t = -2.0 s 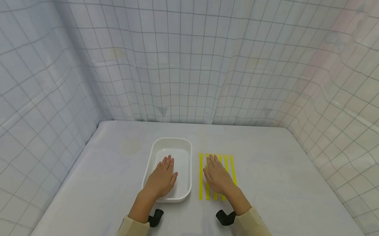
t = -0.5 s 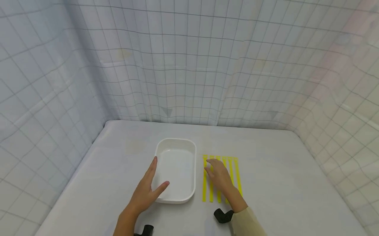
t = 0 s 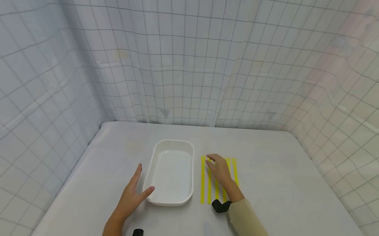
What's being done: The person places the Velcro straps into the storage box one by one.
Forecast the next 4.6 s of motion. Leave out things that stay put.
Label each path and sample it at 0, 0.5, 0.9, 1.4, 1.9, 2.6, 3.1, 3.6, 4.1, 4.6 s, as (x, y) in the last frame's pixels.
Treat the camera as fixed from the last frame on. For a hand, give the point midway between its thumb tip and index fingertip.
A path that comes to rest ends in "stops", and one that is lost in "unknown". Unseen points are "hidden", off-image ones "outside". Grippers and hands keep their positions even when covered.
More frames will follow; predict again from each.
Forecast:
left hand: (142, 175) (146, 184) stops

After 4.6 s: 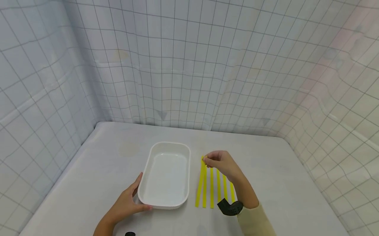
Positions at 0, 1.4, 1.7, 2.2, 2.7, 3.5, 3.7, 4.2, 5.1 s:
yellow Velcro strap: (201, 182) (180, 166) (173, 166) (162, 172) (156, 173) (155, 175) (155, 176) (154, 177) (153, 179)
right hand: (198, 160) (185, 140) (178, 142) (164, 148) (157, 149) (156, 151) (155, 152) (154, 155) (153, 157)

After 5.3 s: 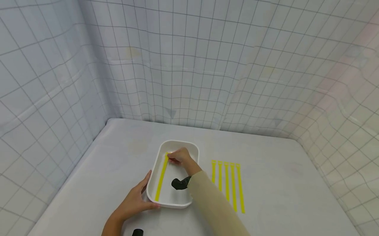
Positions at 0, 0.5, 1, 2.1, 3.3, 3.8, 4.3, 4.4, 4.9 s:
yellow Velcro strap: (213, 177) (213, 177) (213, 177) (213, 177) (213, 177) (213, 177) (213, 177) (213, 177) (216, 185)
right hand: (161, 156) (162, 156) (166, 153) (195, 145) (210, 155) (211, 156) (209, 158) (209, 159) (208, 162)

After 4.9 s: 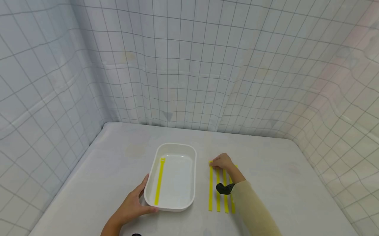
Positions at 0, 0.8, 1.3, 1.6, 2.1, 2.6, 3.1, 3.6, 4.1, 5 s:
yellow Velcro strap: (211, 186) (211, 185) (210, 183) (210, 183) (212, 184) (210, 184) (209, 187) (214, 189) (211, 172) hidden
right hand: (205, 163) (206, 163) (208, 161) (208, 162) (208, 162) (211, 163) (216, 168) (224, 170) (225, 156) (192, 151)

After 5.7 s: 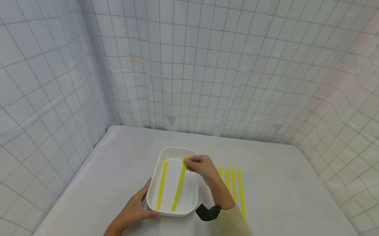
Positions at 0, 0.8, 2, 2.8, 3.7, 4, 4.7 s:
yellow Velcro strap: (180, 184) (175, 185) (172, 184) (171, 184) (168, 185) stops
right hand: (179, 162) (173, 161) (171, 160) (169, 160) (166, 163) stops

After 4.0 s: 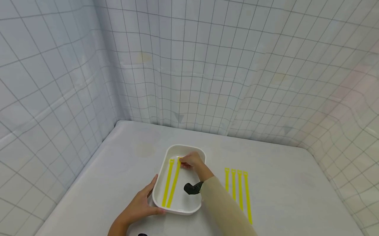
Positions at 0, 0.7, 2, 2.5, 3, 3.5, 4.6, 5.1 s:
right hand: (173, 160) (174, 161) (191, 152) (205, 154) (213, 159) (221, 162) (222, 166) (221, 168)

